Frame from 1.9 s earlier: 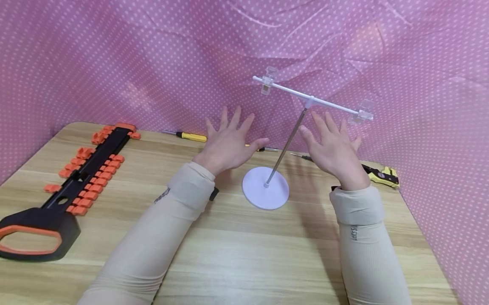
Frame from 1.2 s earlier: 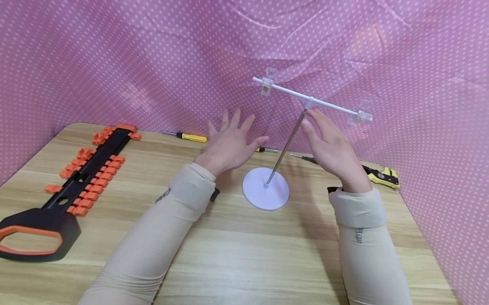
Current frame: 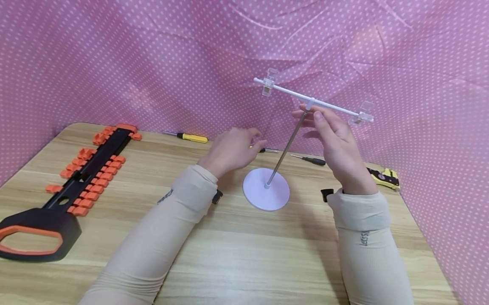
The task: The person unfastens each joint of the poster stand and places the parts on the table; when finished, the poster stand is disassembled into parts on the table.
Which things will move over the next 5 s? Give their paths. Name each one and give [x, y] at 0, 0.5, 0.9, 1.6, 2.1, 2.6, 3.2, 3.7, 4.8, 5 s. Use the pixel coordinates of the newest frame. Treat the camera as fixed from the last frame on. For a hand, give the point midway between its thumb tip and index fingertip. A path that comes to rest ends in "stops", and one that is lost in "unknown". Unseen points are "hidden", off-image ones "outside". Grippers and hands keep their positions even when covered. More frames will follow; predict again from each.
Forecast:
left hand: [260, 139] [262, 142] [264, 141] [273, 140] [280, 144] [284, 152] [282, 160] stops
right hand: [303, 110] [301, 110] [301, 110] [298, 110] [298, 110] [295, 112] stops

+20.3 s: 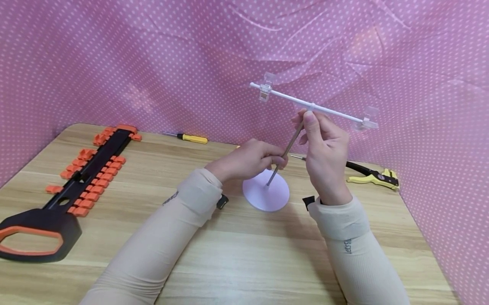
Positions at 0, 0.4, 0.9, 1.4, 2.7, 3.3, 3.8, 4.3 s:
white crossbar with two clear clips: [313, 106] [312, 106] [313, 106] [313, 106] [332, 101] [337, 101] stops
right hand: [297, 114] [298, 114] [298, 113] [298, 114] [316, 105] [322, 104] stops

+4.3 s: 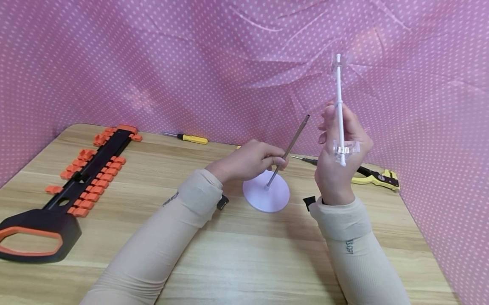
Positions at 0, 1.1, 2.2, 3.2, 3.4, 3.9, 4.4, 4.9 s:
white crossbar with two clear clips: [339, 104] [353, 100] [357, 98] [357, 98] [357, 98] [354, 98] [354, 99] [350, 99]
right hand: [322, 106] [334, 100] [338, 99] [338, 99] [339, 99] [337, 98] stops

